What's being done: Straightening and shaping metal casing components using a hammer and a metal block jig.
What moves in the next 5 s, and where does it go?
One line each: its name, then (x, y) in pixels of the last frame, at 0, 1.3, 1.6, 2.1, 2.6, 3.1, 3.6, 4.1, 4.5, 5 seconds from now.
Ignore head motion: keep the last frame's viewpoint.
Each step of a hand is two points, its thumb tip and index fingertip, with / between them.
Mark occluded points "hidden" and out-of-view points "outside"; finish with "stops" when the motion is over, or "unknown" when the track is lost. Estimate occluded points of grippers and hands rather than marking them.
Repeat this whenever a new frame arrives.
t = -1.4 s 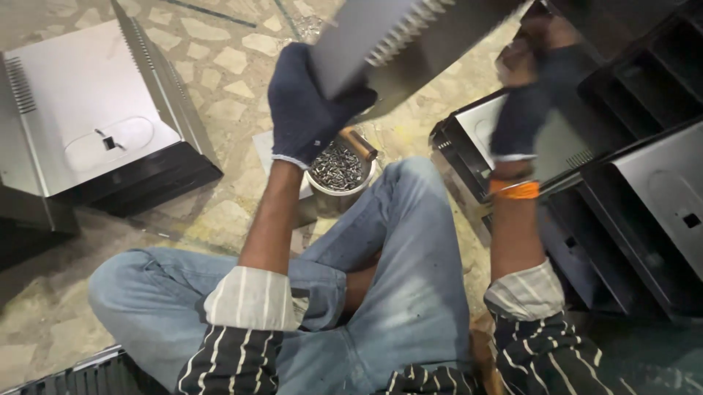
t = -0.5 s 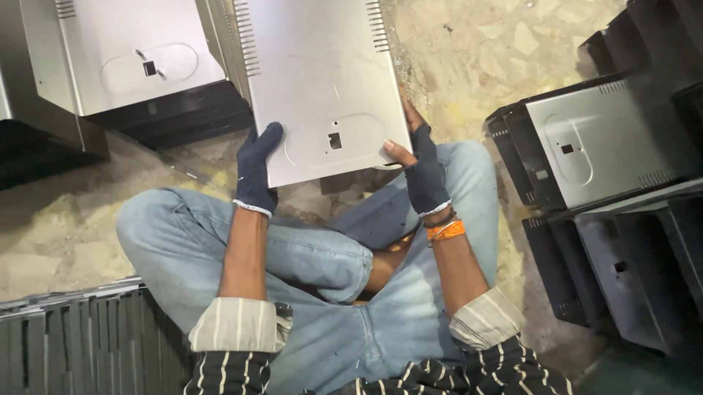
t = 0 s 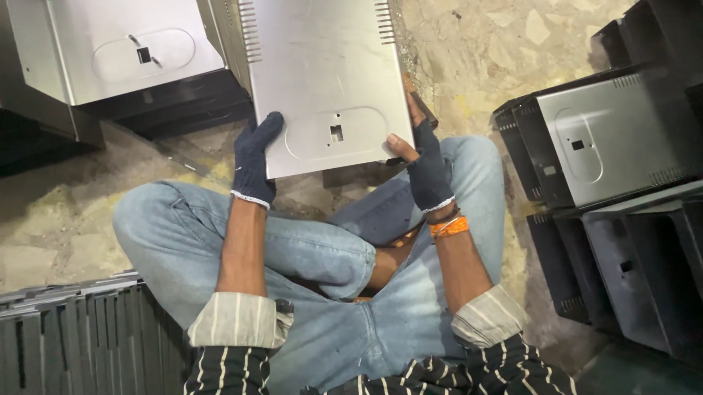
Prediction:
wooden-handled hammer: (422, 108) (422, 108) (422, 108) (435, 78) (451, 42) (379, 189) (446, 159) (575, 105) (493, 104) (426, 140)
left hand: (275, 120)/(276, 106) (279, 116)/(279, 102) (282, 116)/(281, 103) (285, 113)/(283, 99) (284, 117)/(281, 103) (284, 124)/(281, 108) stops
right hand: (389, 139)/(405, 95) (395, 134)/(410, 94) (397, 132)/(409, 94) (405, 77)/(412, 77) (439, 108)/(448, 83) (379, 215)/(398, 197) (409, 198)/(427, 186) (413, 180)/(444, 162) (430, 155)/(467, 141) (405, 178)/(434, 165)

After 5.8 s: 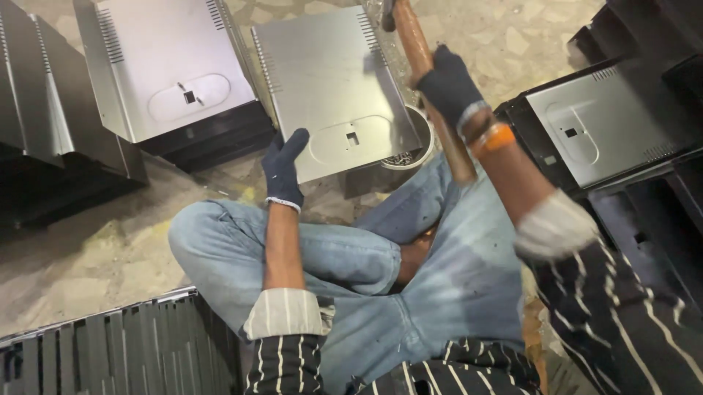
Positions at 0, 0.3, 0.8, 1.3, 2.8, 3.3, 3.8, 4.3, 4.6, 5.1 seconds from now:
silver vented metal casing: (330, 91) (327, 85) (327, 83) outside (157, 38) stops
wooden-handled hammer: (423, 68) (401, 84) hidden hidden (392, 87) stops
left hand: (301, 133)/(297, 122) (298, 134)/(294, 123) (297, 132)/(295, 123) (131, 27)/(134, 5) (322, 146)/(316, 127) (321, 142)/(314, 125) (322, 139)/(313, 122) (323, 137)/(314, 122) (323, 136)/(314, 120) (302, 125)/(295, 112)
right hand: (410, 83)/(421, 72) (392, 97)/(398, 81) (397, 99)/(396, 101) (286, 1)/outside (374, 140)/(378, 138) (372, 135)/(383, 135) (349, 151)/(341, 142) (357, 128)/(350, 105) (352, 122)/(341, 98) (400, 106)/(396, 95)

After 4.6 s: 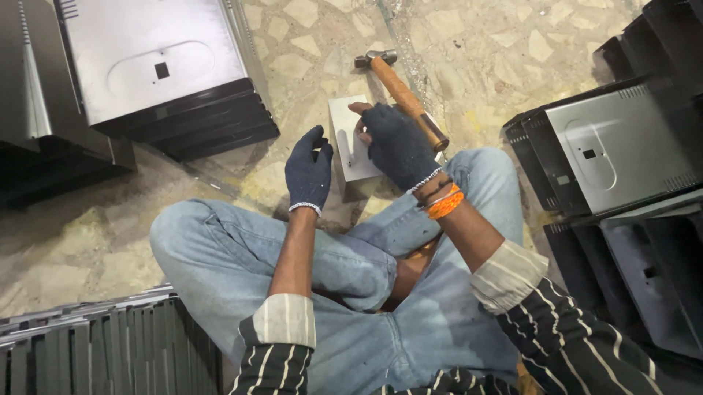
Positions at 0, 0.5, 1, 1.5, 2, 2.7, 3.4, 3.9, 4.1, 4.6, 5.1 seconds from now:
silver vented metal casing: (623, 145) (623, 145) (649, 151) (608, 164) (565, 77) (348, 93) (344, 103) (344, 104) (346, 103) (351, 103) (352, 101)
left hand: (328, 147)/(319, 129) (307, 136)/(300, 121) (473, 149)/(474, 127) (530, 183)/(535, 174) (538, 163)/(540, 129) (301, 142)/(299, 129) (298, 146)/(293, 131) (297, 146)/(291, 130) (299, 143)/(294, 131) stops
right hand: (361, 138)/(351, 112) (413, 124)/(410, 113) (577, 163)/(594, 147) (563, 212)/(577, 188) (568, 167)/(552, 151) (408, 142)/(418, 97) (403, 143)/(409, 100) (403, 143)/(408, 100) (405, 140)/(411, 99) stops

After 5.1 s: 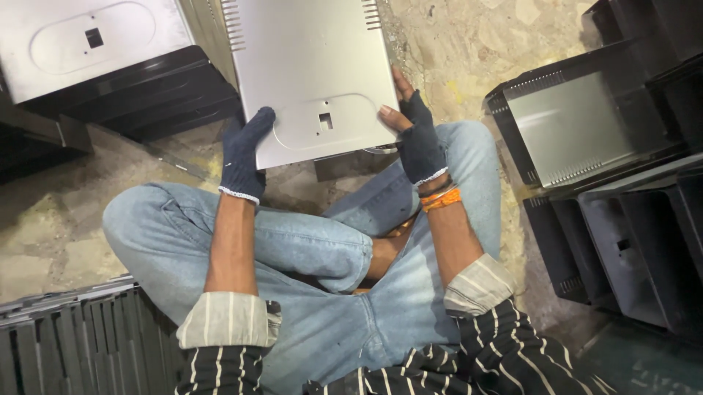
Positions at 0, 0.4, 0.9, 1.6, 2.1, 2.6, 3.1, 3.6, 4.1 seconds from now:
silver vented metal casing: (311, 66) (315, 64) (315, 61) (314, 55) (321, 58) stops
wooden-handled hammer: hidden hidden hidden (421, 46) (423, 114) (397, 140) (393, 149) (395, 150) (391, 145)
left hand: (268, 113)/(264, 99) (270, 112)/(266, 98) (272, 112)/(269, 99) (276, 113)/(274, 103) (281, 110)/(278, 97) (284, 110)/(278, 92) stops
right hand: (382, 113)/(394, 68) (384, 111)/(394, 68) (398, 94)/(400, 75) (418, 75)/(422, 60) (401, 133)/(425, 130) (382, 169)/(403, 151) (382, 180)/(402, 158) (387, 182)/(405, 165) (382, 178)/(400, 162)

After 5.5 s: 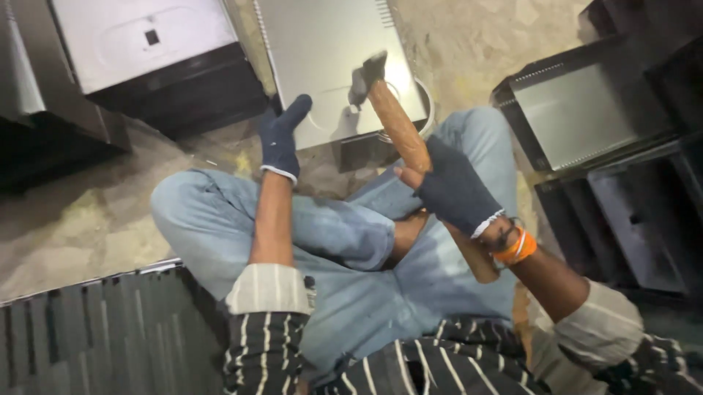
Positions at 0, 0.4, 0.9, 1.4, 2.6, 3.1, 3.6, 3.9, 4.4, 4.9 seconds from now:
silver vented metal casing: (335, 55) (337, 58) (332, 59) (337, 61) (331, 60) (343, 2) (155, 34) outside (122, 9) (154, 28)
wooden-handled hammer: (406, 140) (415, 134) (411, 140) (438, 96) hidden hidden (393, 82) stops
left hand: (305, 106)/(297, 92) (306, 106)/(299, 93) (307, 108)/(299, 94) (309, 109)/(301, 95) (298, 114)/(294, 102) (288, 92)/(293, 76) (231, 76)/(211, 54) (117, 87)/(122, 44) (120, 61)/(133, 39) (265, 93)/(273, 92)
right hand: (393, 179)/(410, 174) (404, 168)/(423, 153) (409, 155)/(432, 140) (434, 129)/(446, 113) (394, 74)/(394, 60) (475, 53)/(395, 1) (204, 89)/(160, 61) (166, 63)/(132, 27) (176, 54)/(150, 28) (355, 82)/(355, 76)

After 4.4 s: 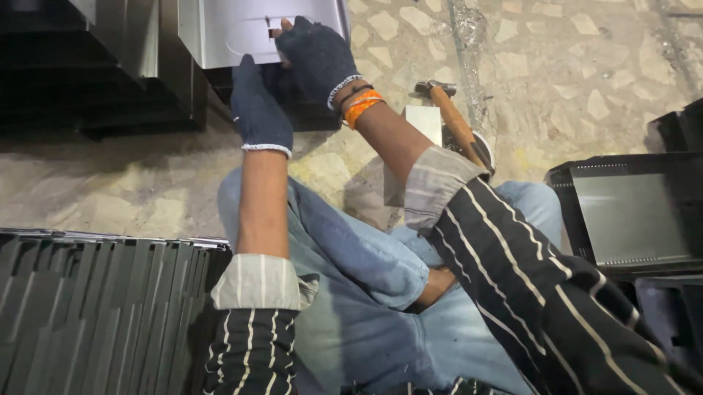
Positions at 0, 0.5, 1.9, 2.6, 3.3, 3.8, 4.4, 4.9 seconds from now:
silver vented metal casing: (264, 16) (291, 42) stops
small metal screw: hidden hidden hidden hidden (429, 165) (438, 163) (410, 171) (410, 174)
left hand: (245, 56)/(260, 40) (349, 109)/(355, 110) (393, 150)/(391, 141) (400, 151)/(398, 130) (395, 146)/(394, 133) stops
right hand: (288, 60)/(276, 35) (436, 120)/(437, 115) (445, 169)/(443, 168) (439, 163)/(444, 160) (439, 169)/(445, 167) (446, 170)/(445, 163) (419, 177)/(420, 172) (461, 161)/(461, 161)

